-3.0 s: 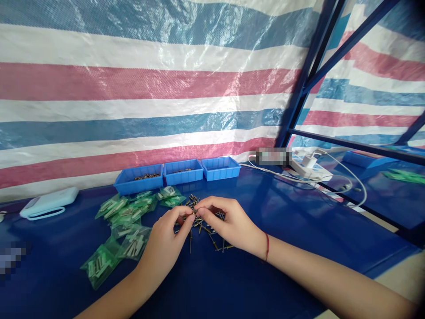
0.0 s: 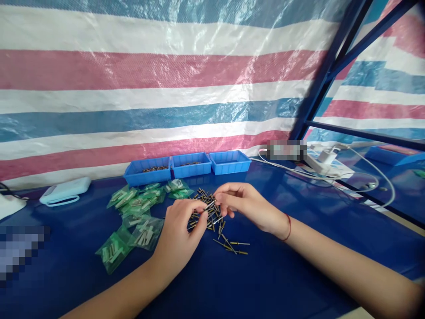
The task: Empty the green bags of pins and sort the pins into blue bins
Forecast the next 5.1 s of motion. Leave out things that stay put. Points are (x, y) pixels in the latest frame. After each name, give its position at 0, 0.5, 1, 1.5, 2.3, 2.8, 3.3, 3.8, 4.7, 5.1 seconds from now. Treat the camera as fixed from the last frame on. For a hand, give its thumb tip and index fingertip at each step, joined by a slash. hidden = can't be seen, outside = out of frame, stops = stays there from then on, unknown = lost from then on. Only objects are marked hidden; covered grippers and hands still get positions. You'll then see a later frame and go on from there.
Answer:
metal pin: (210, 205) (206, 156) hidden hidden hidden hidden hidden hidden hidden hidden
metal pin: hidden hidden hidden (214, 214) (214, 212) (216, 199) (204, 154) hidden hidden hidden
brass-tipped metal pin: (239, 243) (239, 243) (239, 243) (239, 243) (239, 243) (239, 243) (239, 243) (239, 243) (250, 230) (243, 233)
left hand: (203, 213)/(205, 210) (211, 231)/(215, 234) (210, 227)/(214, 232) (211, 220)/(212, 220) (207, 218)/(210, 223) (207, 219)/(205, 195) (223, 243)/(229, 238) (221, 240)/(224, 242) (220, 239)/(222, 242) (214, 233)/(216, 236)
right hand: (217, 195)/(216, 198) (205, 158)/(202, 158) (223, 210)/(223, 213) (220, 209)/(214, 208) (222, 214)/(216, 213) (223, 197)/(221, 197) (205, 155)/(203, 153) (220, 200)/(218, 204) (231, 203)/(232, 206) (237, 214)/(250, 214)

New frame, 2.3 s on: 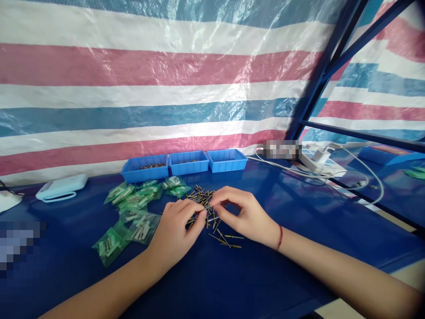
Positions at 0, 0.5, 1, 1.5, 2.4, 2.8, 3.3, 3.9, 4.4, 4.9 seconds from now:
metal pin: (209, 206) (211, 194) (201, 151) hidden hidden hidden hidden hidden hidden hidden
brass-tipped metal pin: (233, 237) (233, 237) (233, 237) (233, 237) (244, 224) (237, 227) (236, 243) hidden hidden hidden
left hand: (202, 212)/(205, 217) (202, 213)/(200, 190) (217, 236)/(223, 231) (216, 233)/(218, 236) (214, 233)/(217, 235) (209, 227)/(211, 230) (205, 222)/(210, 218) (208, 225)/(212, 219) (206, 221)/(209, 213) (204, 212)/(205, 212)
right hand: (216, 208)/(211, 207) (218, 192)/(216, 192) (202, 152)/(200, 151) (216, 195)/(214, 199) (226, 199)/(227, 202) (231, 209)/(244, 209) (232, 235)/(240, 225) (229, 234)/(231, 235) (215, 222)/(219, 225) (210, 208)/(206, 211)

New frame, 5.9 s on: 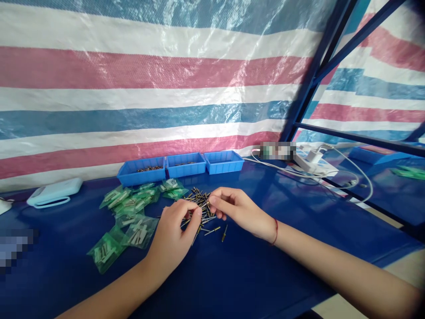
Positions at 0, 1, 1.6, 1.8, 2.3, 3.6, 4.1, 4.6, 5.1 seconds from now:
metal pin: hidden hidden hidden (209, 220) (212, 211) (201, 203) (193, 152) hidden hidden
left hand: (198, 210)/(199, 217) (208, 230)/(210, 229) (201, 223)/(205, 222) (204, 225)/(211, 223) (209, 221)/(211, 222) (197, 211)/(200, 207) (190, 213)/(198, 206) (193, 213)/(200, 208) (218, 246)/(218, 242)
right hand: (208, 199)/(210, 208) (203, 168)/(196, 169) (218, 233)/(218, 237) (215, 223)/(213, 225) (215, 203)/(214, 201) (204, 199)/(204, 196) (195, 156)/(190, 155) (216, 213)/(208, 213) (218, 206)/(205, 206)

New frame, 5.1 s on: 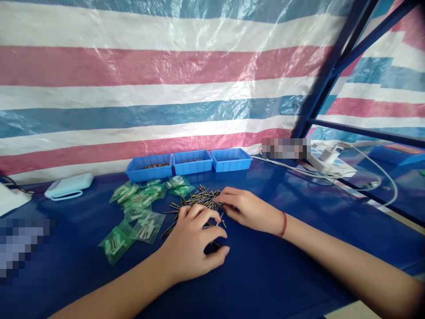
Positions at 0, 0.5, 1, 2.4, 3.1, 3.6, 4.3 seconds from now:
left hand: (226, 245)/(226, 241) (210, 213)/(208, 206) (204, 207)/(206, 211) (197, 211)/(207, 198) (208, 209)/(210, 200) (205, 207)/(207, 205) (206, 210)/(213, 206)
right hand: (226, 205)/(212, 205) (218, 207)/(222, 203) (215, 202)/(216, 208) (213, 226)/(210, 216) (218, 203)/(212, 204) (214, 205)/(211, 207) (213, 210)/(208, 213)

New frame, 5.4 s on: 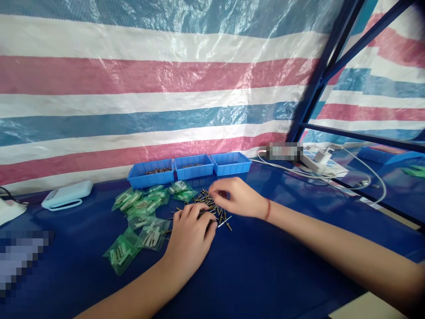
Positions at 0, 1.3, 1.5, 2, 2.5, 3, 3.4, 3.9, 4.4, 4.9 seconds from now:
metal pin: hidden (221, 206) (219, 205) (220, 206) (214, 204) (203, 154) hidden hidden hidden hidden
left hand: (212, 222)/(215, 222) (214, 212)/(217, 212) (214, 211)/(216, 209) (214, 212)/(218, 211) (213, 212)/(214, 211) (200, 211)/(206, 199) (237, 283)/(238, 247) (228, 239)/(228, 227) (215, 213)/(216, 214) (213, 212)/(215, 215)
right hand: (214, 194)/(210, 200) (226, 205)/(226, 202) (224, 206)/(225, 205) (223, 203)/(221, 200) (220, 206)/(216, 196) (204, 157)/(200, 157) (226, 194)/(218, 191) (231, 202)/(226, 203) (229, 207)/(223, 205) (228, 204)/(224, 212)

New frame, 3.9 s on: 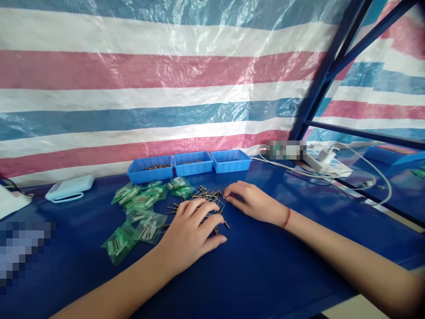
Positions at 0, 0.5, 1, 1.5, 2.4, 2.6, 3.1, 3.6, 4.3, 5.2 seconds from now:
metal pin: hidden hidden hidden hidden hidden hidden (208, 200) (209, 199) (194, 154) hidden
left hand: (222, 235)/(222, 223) (210, 209)/(211, 211) (208, 208)/(210, 211) (213, 216)/(215, 214) (199, 209)/(206, 205) (200, 209)/(207, 205) (201, 203)/(203, 205) (202, 207)/(206, 208) (194, 207)/(200, 199) (200, 204)/(200, 199)
right hand: (227, 199)/(222, 200) (223, 203)/(218, 201) (222, 201)/(218, 208) (221, 202)/(214, 199) (219, 194)/(212, 191) (223, 193)/(217, 194) (212, 202)/(213, 201) (212, 200)/(211, 196) (198, 157)/(193, 156) (202, 193)/(199, 190)

